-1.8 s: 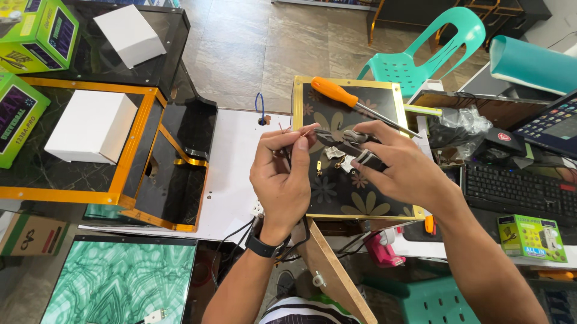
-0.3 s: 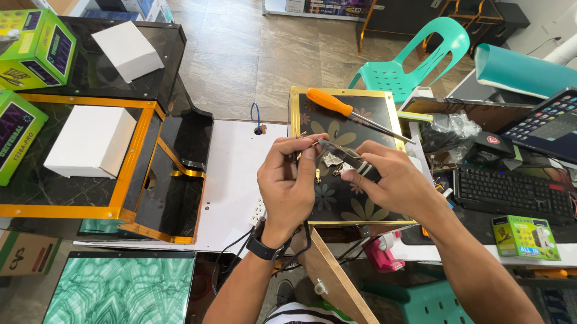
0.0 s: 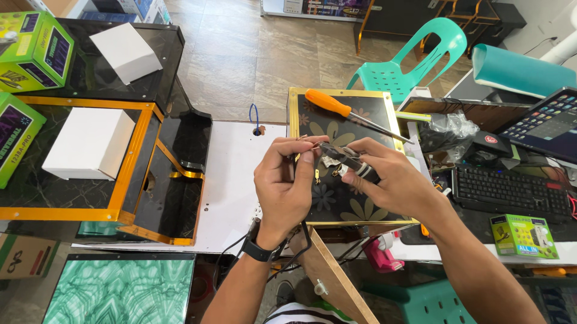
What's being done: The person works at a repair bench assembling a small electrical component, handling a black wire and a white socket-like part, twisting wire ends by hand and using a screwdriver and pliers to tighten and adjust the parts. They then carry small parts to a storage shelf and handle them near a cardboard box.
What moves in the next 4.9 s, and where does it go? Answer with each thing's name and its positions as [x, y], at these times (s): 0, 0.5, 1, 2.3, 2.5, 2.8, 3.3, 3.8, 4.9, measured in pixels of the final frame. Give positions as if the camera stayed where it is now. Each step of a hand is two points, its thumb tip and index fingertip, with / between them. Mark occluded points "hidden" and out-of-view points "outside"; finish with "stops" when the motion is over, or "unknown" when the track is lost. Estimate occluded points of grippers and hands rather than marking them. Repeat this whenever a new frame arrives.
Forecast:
black and grey pliers: [352, 161] [355, 164] [351, 164] [372, 157] [366, 161] [365, 163] [369, 171] [372, 174] [353, 137]
left hand: [309, 152]/[312, 148] [314, 157]/[317, 152] [313, 160]/[316, 155] [321, 161]/[329, 154] [325, 165]/[331, 158] [327, 169]/[332, 163] [331, 172]/[337, 173] [332, 173]/[339, 177] [314, 155]/[318, 145]
right hand: [344, 181]/[348, 168] [345, 177]/[350, 168] [348, 181]/[354, 168] [362, 171]/[368, 155] [362, 179]/[369, 163] [360, 179]/[368, 161] [357, 184]/[367, 169] [363, 189]/[366, 175] [367, 162]/[364, 149]

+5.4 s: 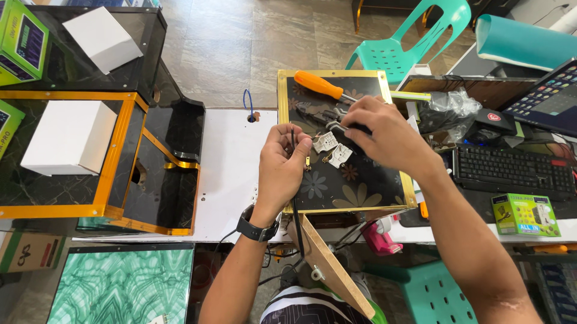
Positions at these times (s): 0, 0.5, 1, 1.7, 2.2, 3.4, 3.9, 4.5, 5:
black power cord: [295, 207] [295, 212] [291, 219] [291, 217] [296, 217] [296, 216] [293, 215] [293, 211] [296, 204]
brass plug prong: [307, 162] [307, 162] [308, 164] [313, 151] [320, 151] [324, 153] [327, 155] [323, 156] [323, 146]
left hand: [309, 140]/[302, 132] [304, 144]/[302, 139] [293, 160]/[292, 154] [303, 163]/[300, 153] [309, 158]/[304, 153] [315, 160]/[314, 146] [315, 162]/[317, 147] [319, 160]/[319, 146] [317, 148]/[318, 140]
right hand: [347, 134]/[345, 126] [335, 161]/[330, 151] [313, 163]/[305, 160] [329, 153]/[320, 145] [336, 147]/[330, 142] [337, 154]/[332, 148] [324, 162]/[322, 148] [329, 155]/[329, 148] [355, 99]/[357, 90]

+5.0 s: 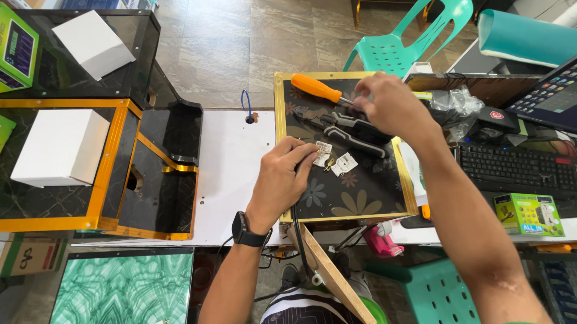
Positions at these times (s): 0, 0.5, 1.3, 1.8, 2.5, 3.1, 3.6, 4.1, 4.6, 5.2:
orange-handled screwdriver: [342, 99] [373, 45] [343, 78] [341, 79] [340, 84] [334, 76] [356, 76] [336, 101] [320, 139] [347, 93]
black power cord: [294, 212] [294, 211] [294, 212] [294, 212] [295, 213] [295, 213] [295, 213] [291, 214] [289, 213] [292, 225]
brass plug prong: [321, 152] [318, 150] [317, 151] [317, 152] [317, 154] [317, 154] [316, 154] [310, 153] [305, 154] [309, 158]
brass plug prong: [330, 163] [330, 163] [330, 163] [330, 163] [330, 163] [330, 163] [330, 163] [330, 163] [326, 167] [326, 147]
left hand: [315, 154]/[315, 147] [312, 152]/[313, 147] [313, 153]/[313, 147] [312, 153]/[313, 147] [311, 154]/[312, 150] [312, 155]/[314, 149] [308, 153]/[308, 151] [296, 156]/[304, 146] [281, 161]/[294, 142] [300, 162]/[306, 152]
right hand: [353, 101]/[355, 92] [370, 72]/[358, 69] [337, 97]/[329, 94] [330, 106]/[327, 89] [323, 110]/[326, 104] [324, 117]/[318, 109] [326, 110]/[331, 106] [344, 137]/[345, 134] [330, 171]/[333, 158] [331, 145]/[343, 129]

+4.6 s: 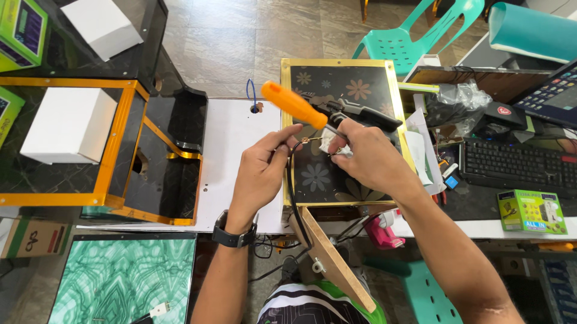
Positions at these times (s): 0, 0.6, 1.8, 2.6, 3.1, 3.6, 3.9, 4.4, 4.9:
orange-handled screwdriver: [325, 124] [355, 77] [336, 100] [332, 105] [356, 88] [361, 97] [354, 104] [357, 106] [358, 109]
black power cord: [292, 198] [295, 209] [301, 213] [300, 214] [298, 211] [298, 209] stops
brass plug prong: [331, 153] [331, 133] [348, 153] [346, 158] [333, 150] [328, 152] [331, 149] [330, 143] [331, 141]
left hand: [286, 146]/[300, 127] [305, 146]/[311, 137] [326, 158]/[332, 144] [333, 164]/[336, 148] [327, 158]/[324, 144] [325, 161]/[322, 146] [325, 158]/[323, 144] [323, 149]/[325, 136] [324, 147]/[322, 135]
right hand: [335, 158]/[338, 145] [336, 131]/[349, 115] [350, 150]/[358, 129] [344, 152]/[353, 133] [341, 153]/[356, 136] [336, 147]/[365, 139] [336, 151]/[367, 142] [333, 146]/[361, 140] [334, 144]/[363, 140]

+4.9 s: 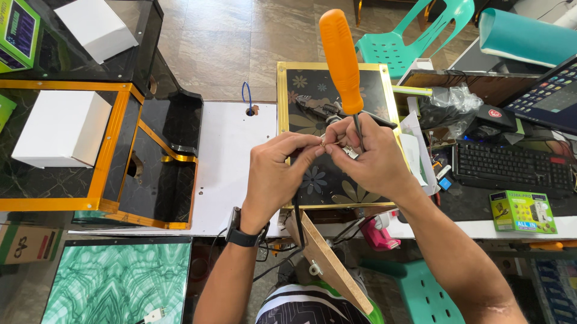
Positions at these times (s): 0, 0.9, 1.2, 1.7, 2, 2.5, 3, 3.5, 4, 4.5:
orange-handled screwdriver: [354, 112] [350, 120] [355, 122] [364, 122] [423, 51] [370, 85] [350, 83] [355, 77] [353, 78] [357, 70]
brass plug prong: [328, 144] [320, 151] [329, 151] [332, 150] [334, 156] [329, 156] [331, 156] [329, 156] [330, 155] [325, 152]
left hand: [321, 150]/[319, 138] [320, 156]/[322, 135] [327, 157]/[321, 136] [331, 154]/[328, 140] [326, 148]/[328, 137] [325, 151]/[324, 132] [324, 152]/[323, 133] [322, 151]/[317, 140] [322, 151]/[314, 146] [314, 148]/[307, 146]
right hand: [331, 147]/[359, 143] [330, 149]/[351, 147] [335, 147]/[364, 148] [338, 146]/[366, 149] [413, 76]/[393, 91] [356, 102]/[344, 107] [344, 106]/[328, 103] [343, 112]/[338, 102] [338, 113]/[333, 103] [327, 105]/[339, 93]

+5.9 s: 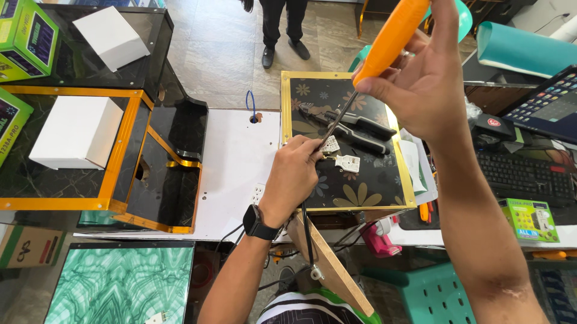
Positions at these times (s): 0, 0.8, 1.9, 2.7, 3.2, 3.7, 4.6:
orange-handled screwdriver: [360, 85] [363, 76] [370, 78] [359, 95] [424, 82] [356, 118] [324, 97]
black power cord: [305, 216] [305, 215] [306, 216] [305, 217] [301, 215] [299, 226] [303, 240]
brass plug prong: [329, 157] [329, 156] [330, 157] [330, 157] [318, 143] [313, 150] [304, 142]
left hand: [319, 152]/[322, 142] [319, 153]/[322, 141] [322, 153]/[326, 142] [316, 155]/[323, 147] [306, 138]/[311, 132] [315, 158]/[305, 140] [295, 150]/[291, 146]
right hand: [361, 81]/outside [391, 35]/outside [404, 36]/outside [377, 71]/[435, 7] [394, 64]/[394, 58] [351, 135]/[349, 111] [308, 100]/[299, 84]

